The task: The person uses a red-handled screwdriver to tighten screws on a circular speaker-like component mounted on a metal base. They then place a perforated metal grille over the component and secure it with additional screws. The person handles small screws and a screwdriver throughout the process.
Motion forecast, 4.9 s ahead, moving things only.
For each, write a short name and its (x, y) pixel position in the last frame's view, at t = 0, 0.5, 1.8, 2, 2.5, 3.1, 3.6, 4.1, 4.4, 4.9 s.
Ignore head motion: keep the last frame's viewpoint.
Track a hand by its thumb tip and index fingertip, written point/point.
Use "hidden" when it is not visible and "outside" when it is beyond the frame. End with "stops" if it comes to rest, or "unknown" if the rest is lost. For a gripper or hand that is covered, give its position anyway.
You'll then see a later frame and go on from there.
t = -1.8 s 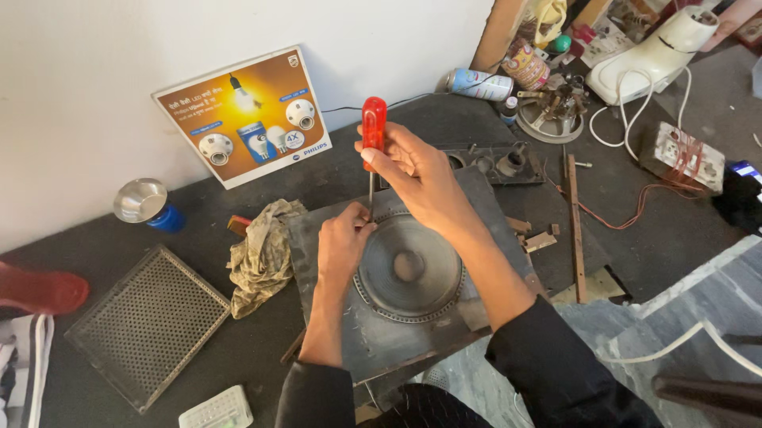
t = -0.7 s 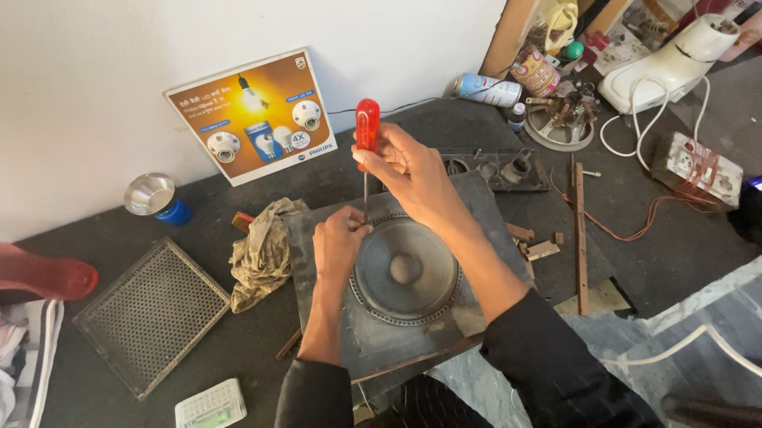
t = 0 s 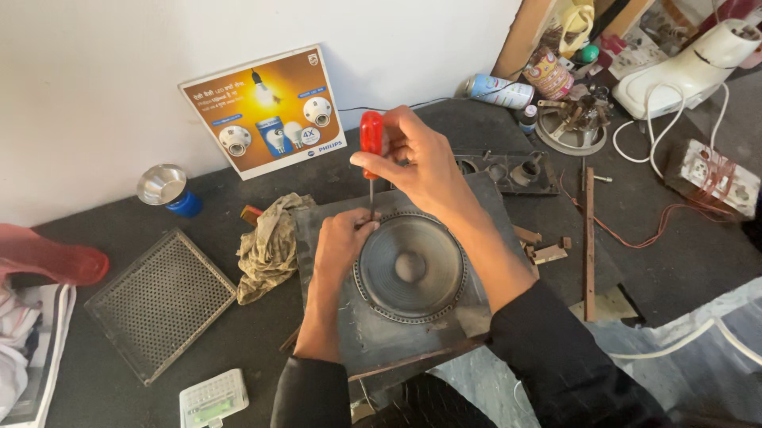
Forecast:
left hand: (378, 222)/(376, 213) (376, 219)/(377, 212) (376, 218)/(375, 211) (376, 220)/(378, 209) (374, 220)/(375, 212) (368, 239)/(361, 225) stops
right hand: (359, 158)/(373, 133) (360, 155)/(360, 127) (358, 171)/(351, 139) (351, 169)/(359, 146) (354, 168)/(357, 138) (353, 166)/(356, 135) (353, 166)/(351, 138) (355, 163)/(350, 132) (357, 169)/(365, 139) (359, 172)/(360, 141)

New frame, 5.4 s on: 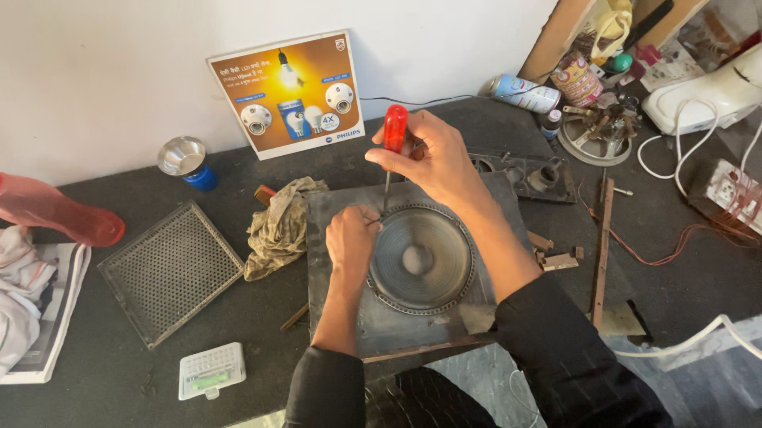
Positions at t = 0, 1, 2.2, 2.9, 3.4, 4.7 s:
red-handled screwdriver: (392, 147) (394, 144) (408, 142) (401, 189) (399, 235) (412, 227)
small dark screw: (374, 221) (375, 221) hidden (321, 268) (326, 306) (374, 295)
left hand: (379, 226)/(373, 218) (379, 225)/(374, 214) (387, 208)/(383, 201) (339, 266)/(333, 249) (338, 308)/(331, 293) (376, 296)/(373, 283)
right hand: (372, 156)/(383, 138) (374, 141)/(386, 136) (398, 135)/(409, 117) (428, 150)/(421, 156) (422, 193)/(420, 195) (417, 196)/(417, 173)

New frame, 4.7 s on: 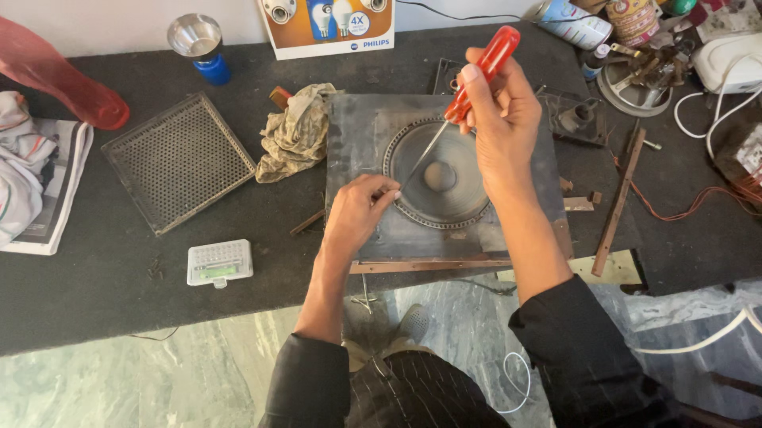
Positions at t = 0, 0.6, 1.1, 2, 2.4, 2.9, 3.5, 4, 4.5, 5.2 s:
red-handled screwdriver: (456, 112) (432, 117) (435, 112) (428, 113) (426, 112) (417, 114) (413, 128) (406, 136) (420, 125) (411, 130)
left hand: (397, 196)/(395, 184) (396, 197)/(393, 187) (399, 196)/(392, 186) (400, 196)/(395, 185) (399, 198)/(395, 190) (398, 201)/(392, 193) stops
right hand: (471, 73)/(472, 52) (433, 92)/(434, 76) (437, 81)/(440, 67) (423, 83)/(427, 66) (421, 83)/(424, 67) (408, 99)/(410, 79) (398, 125)/(399, 108) (378, 144)/(399, 120) (398, 125)/(413, 115) (390, 141)/(401, 128)

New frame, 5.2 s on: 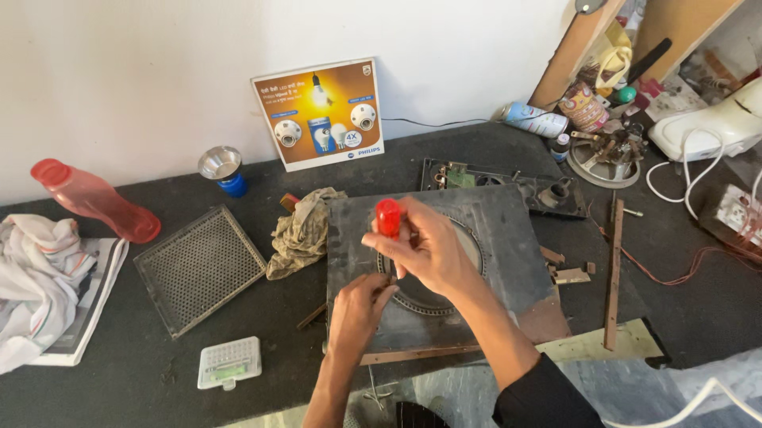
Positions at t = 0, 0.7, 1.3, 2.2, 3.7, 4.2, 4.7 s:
red-handled screwdriver: (388, 231) (378, 239) (382, 235) (383, 239) (428, 254) (494, 256) (488, 274)
left hand: (395, 288)/(387, 281) (393, 289)/(389, 279) (395, 286)/(391, 277) (397, 289)/(392, 284) (387, 281)/(386, 268) (378, 280)/(381, 267) (359, 258)/(366, 254)
right hand: (370, 242)/(380, 229) (367, 258)/(375, 236) (374, 252)/(387, 236) (383, 250)/(386, 227) (448, 225)/(459, 213) (535, 227)/(533, 235) (523, 263)/(527, 263)

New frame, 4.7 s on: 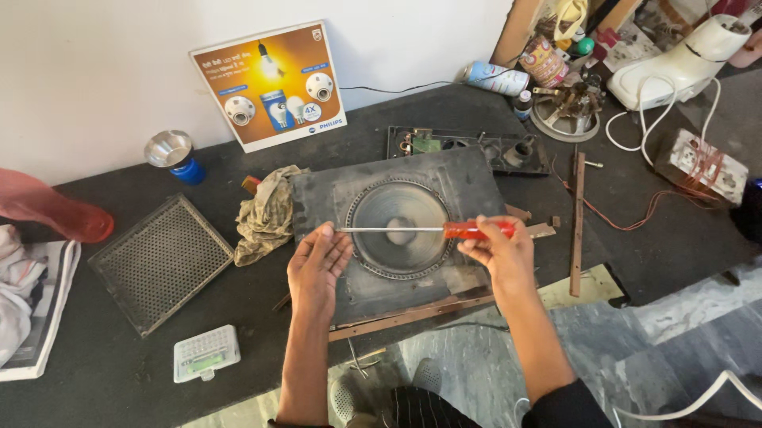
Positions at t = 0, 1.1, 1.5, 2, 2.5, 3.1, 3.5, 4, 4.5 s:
red-handled screwdriver: (443, 229) (351, 248) (259, 278) (269, 302) (270, 295) (277, 315) stops
perforated metal grille: (162, 264) (162, 264) (162, 264) (162, 264) (162, 264) (162, 264) (162, 264) (162, 264) (177, 259)
left hand: (323, 232)/(331, 228) (360, 256)/(346, 235) (271, 292)/(262, 276) (274, 310)/(267, 303) (275, 305)/(268, 303) (271, 281)/(272, 275) (270, 262)/(270, 251) (209, 286)/(186, 283) (207, 299)/(203, 289)
right hand: (483, 221)/(488, 221) (357, 289)/(356, 259) (278, 326)/(265, 293) (291, 346)/(279, 325) (296, 342)/(284, 313) (286, 318)/(279, 286) (297, 296)/(290, 268) (226, 293)/(219, 269) (231, 294)/(239, 270)

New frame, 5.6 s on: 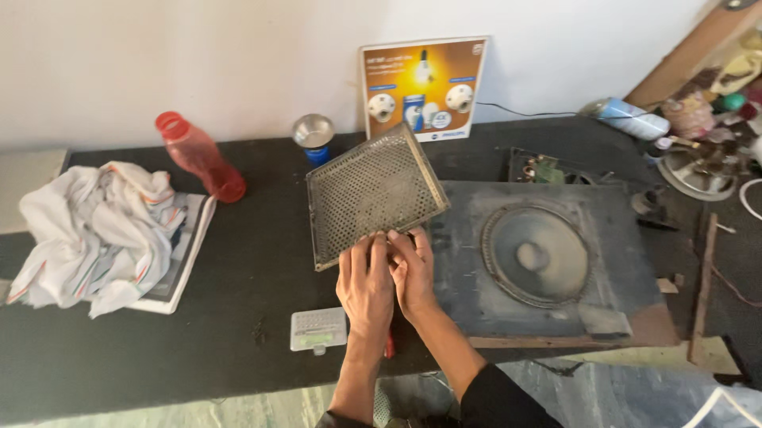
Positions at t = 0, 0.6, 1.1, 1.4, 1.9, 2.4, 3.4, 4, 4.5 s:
perforated metal grille: (374, 196) (541, 163) (631, 175) (569, 192) (542, 237) (541, 239) (540, 241) (544, 246) (545, 244)
left hand: (385, 255)/(379, 234) (531, 238)/(539, 226) (585, 245)/(580, 229) (525, 220)/(516, 210) (478, 232)/(468, 229) (489, 232)/(474, 230) (494, 245)/(467, 232) (497, 250)/(472, 235) (496, 250)/(472, 239)
right hand: (396, 236)/(398, 226) (575, 212)/(548, 194) (627, 220)/(614, 215) (651, 232)/(627, 220) (615, 253)/(621, 258) (601, 260)/(613, 255) (607, 271)/(609, 258) (600, 295)/(609, 262) (601, 308)/(611, 264)

